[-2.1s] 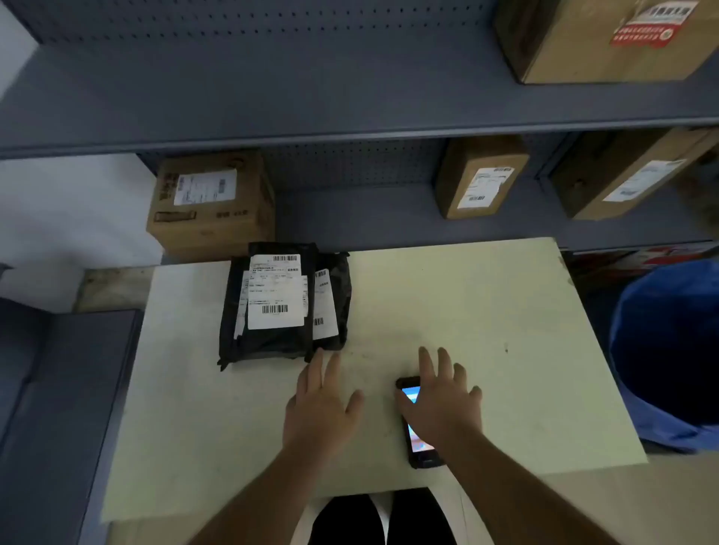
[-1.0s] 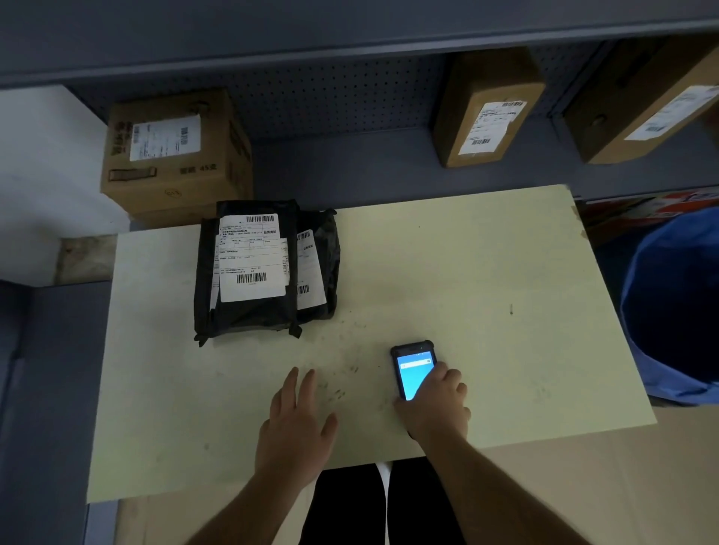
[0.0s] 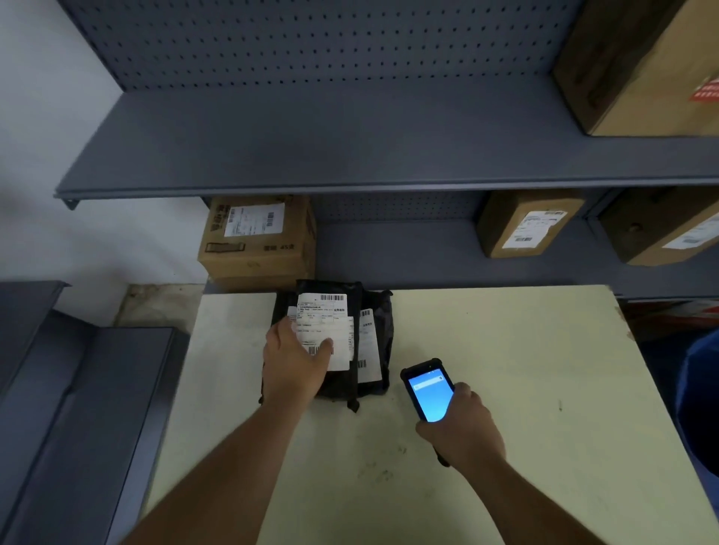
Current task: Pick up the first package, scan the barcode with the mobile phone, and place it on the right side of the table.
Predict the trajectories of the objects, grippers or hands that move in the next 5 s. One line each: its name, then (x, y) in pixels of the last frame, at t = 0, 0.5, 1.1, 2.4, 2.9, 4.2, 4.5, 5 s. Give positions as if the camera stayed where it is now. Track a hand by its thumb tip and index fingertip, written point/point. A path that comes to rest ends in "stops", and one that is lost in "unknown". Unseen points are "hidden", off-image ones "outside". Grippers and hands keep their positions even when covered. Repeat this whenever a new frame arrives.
black mobile phone: (436, 407) (431, 381) (461, 378) (497, 414) (490, 434) (549, 423) (572, 408) (595, 389)
black mailer bag with overlapping labels: (325, 340) (325, 341) (331, 340) (377, 307) (375, 311) (422, 334) (457, 338) (491, 341)
left hand: (329, 342)/(287, 317) (350, 332)/(299, 323) (353, 335)/(306, 322) (382, 308)/(354, 291) (379, 314)/(348, 291) (426, 324)/(407, 312) (459, 330)/(450, 324) (491, 330)/(487, 331)
right hand: (420, 429)/(446, 403) (414, 405)/(442, 371) (444, 400)/(467, 371) (474, 432)/(492, 395) (462, 448)/(483, 409) (521, 442)/(537, 408) (545, 431)/(560, 398) (571, 409)/(587, 390)

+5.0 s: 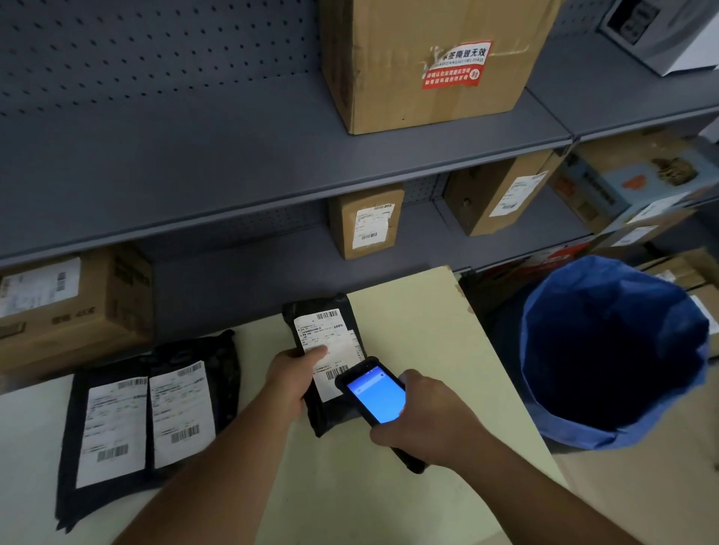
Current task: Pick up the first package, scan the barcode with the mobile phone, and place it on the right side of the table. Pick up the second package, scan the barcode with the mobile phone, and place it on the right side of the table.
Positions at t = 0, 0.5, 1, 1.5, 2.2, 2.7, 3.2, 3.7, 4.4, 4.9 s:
black mobile phone: (388, 410) (409, 405) (403, 404) (335, 413) (274, 445) (296, 438) (308, 433) (316, 438) (255, 503) (226, 526)
black mailer bag with overlapping labels: (330, 362) (360, 346) (366, 342) stops
black mailer bag with white label: (188, 408) (188, 408) (188, 408) (188, 408) (187, 406) (207, 399) (226, 390) (231, 395) (159, 388) (134, 402)
left hand: (326, 351)/(325, 352) (354, 339)/(354, 345) (351, 332)/(354, 338) (280, 350)/(268, 342) (199, 400)/(150, 404) (226, 384)/(185, 399) (246, 382)/(199, 383) (234, 386)/(223, 389) (172, 383)/(154, 368) (154, 389)/(134, 373)
right hand: (376, 434)/(398, 402) (398, 425)/(416, 394) (394, 425)/(412, 397) (324, 435)/(347, 406) (259, 476)/(286, 435) (283, 465)/(308, 430) (294, 459)/(318, 422) (300, 465)/(325, 427) (235, 537)/(269, 485) outside/(242, 507)

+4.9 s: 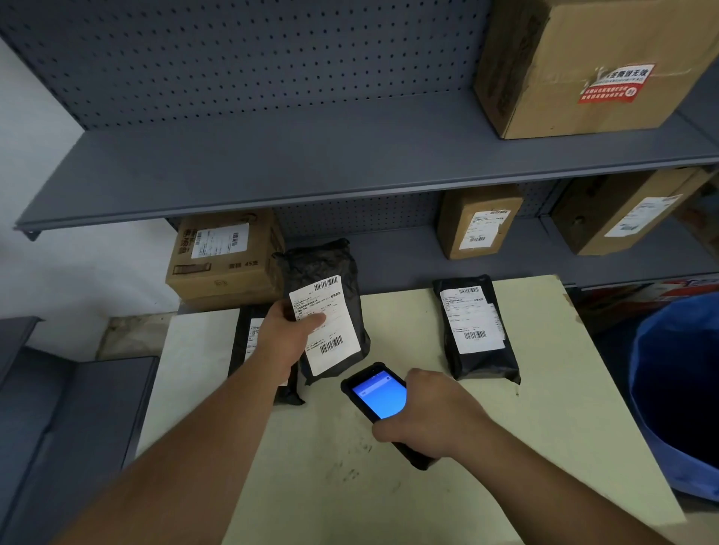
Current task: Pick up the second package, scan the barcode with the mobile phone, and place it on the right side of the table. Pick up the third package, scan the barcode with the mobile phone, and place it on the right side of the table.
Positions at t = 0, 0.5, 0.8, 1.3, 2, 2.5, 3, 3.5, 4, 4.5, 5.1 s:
black mobile phone: (392, 411) (390, 409) (391, 407) (416, 393) (464, 379) (481, 375) (475, 384) (417, 388) (351, 393) (331, 392) (337, 388)
black mailer bag with white label: (324, 315) (323, 315) (322, 316) (346, 322) (392, 334) (411, 331) stops
left hand: (322, 316)/(305, 304) (321, 316)/(303, 304) (319, 317)/(303, 306) (342, 318)/(330, 312) (391, 328)/(387, 329) (404, 325)/(404, 329) (405, 328)/(397, 331) (356, 317)/(332, 322) (275, 331)/(263, 325) (265, 342)/(233, 346) (279, 346)/(251, 352)
right hand: (377, 429)/(403, 403) (377, 428)/(400, 397) (379, 426)/(403, 396) (404, 412)/(426, 386) (454, 393)/(476, 372) (473, 386)/(492, 374) (466, 398)/(486, 383) (405, 404)/(425, 384) (339, 410)/(360, 387) (316, 408)/(341, 385) (325, 404)/(347, 385)

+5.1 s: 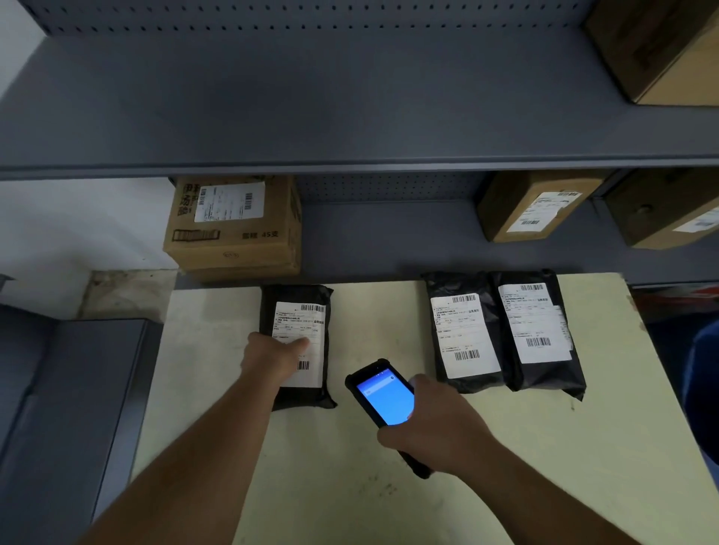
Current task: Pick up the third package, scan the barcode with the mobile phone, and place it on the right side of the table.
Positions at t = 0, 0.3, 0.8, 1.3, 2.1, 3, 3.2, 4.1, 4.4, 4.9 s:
black mobile phone: (395, 414) (407, 417) (457, 423) (468, 444) (463, 473) (495, 478) (522, 475) (635, 465) (641, 466) (619, 477)
black mailer bag with white label: (297, 345) (308, 341) (324, 343) (343, 352) (347, 342) (374, 338) (409, 332) (528, 319) (524, 328) (516, 329)
left hand: (307, 340)/(271, 343) (322, 341)/(277, 336) (333, 341)/(290, 340) (349, 347)/(322, 342) (346, 350)/(322, 333) (373, 340)/(352, 326) (405, 328)/(390, 320) (521, 306)/(515, 312) (516, 311)/(508, 318) (492, 319)/(499, 325)
right hand: (383, 436)/(406, 408) (396, 440)/(418, 412) (446, 446)/(464, 415) (457, 470)/(473, 429) (448, 502)/(472, 461) (480, 505)/(498, 465) (508, 497)/(532, 468) (624, 477)/(642, 461) (632, 477)/(650, 462) (607, 488)/(629, 471)

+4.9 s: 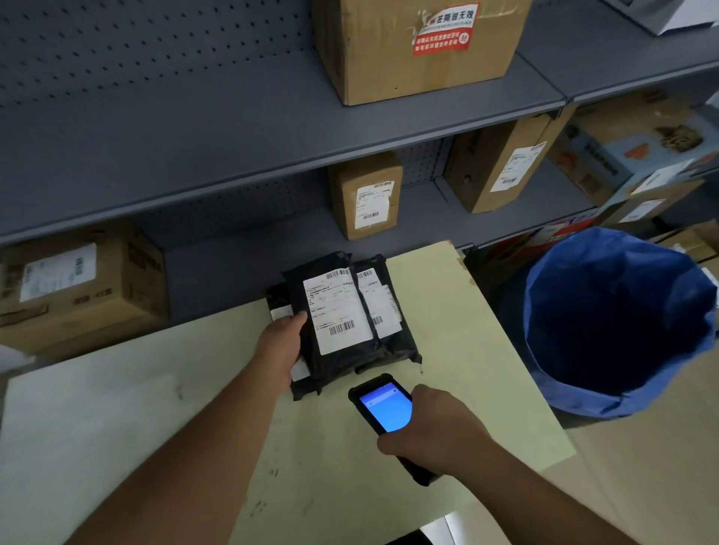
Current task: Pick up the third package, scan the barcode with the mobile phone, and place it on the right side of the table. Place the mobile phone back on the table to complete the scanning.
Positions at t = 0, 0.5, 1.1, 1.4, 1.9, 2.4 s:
black mobile phone: (398, 425) (344, 442) (308, 456) (318, 467) (329, 479) (329, 481)
left hand: (306, 315)/(314, 320) (244, 347)/(243, 341) (226, 413)/(212, 390) (233, 444)/(219, 418) (250, 477)/(237, 451) (243, 493)/(235, 466)
right hand: (384, 438)/(409, 416) (326, 459)/(356, 430) (289, 474)/(321, 446) (298, 482)/(330, 458) (308, 495)/(346, 463) (306, 498)/(346, 461)

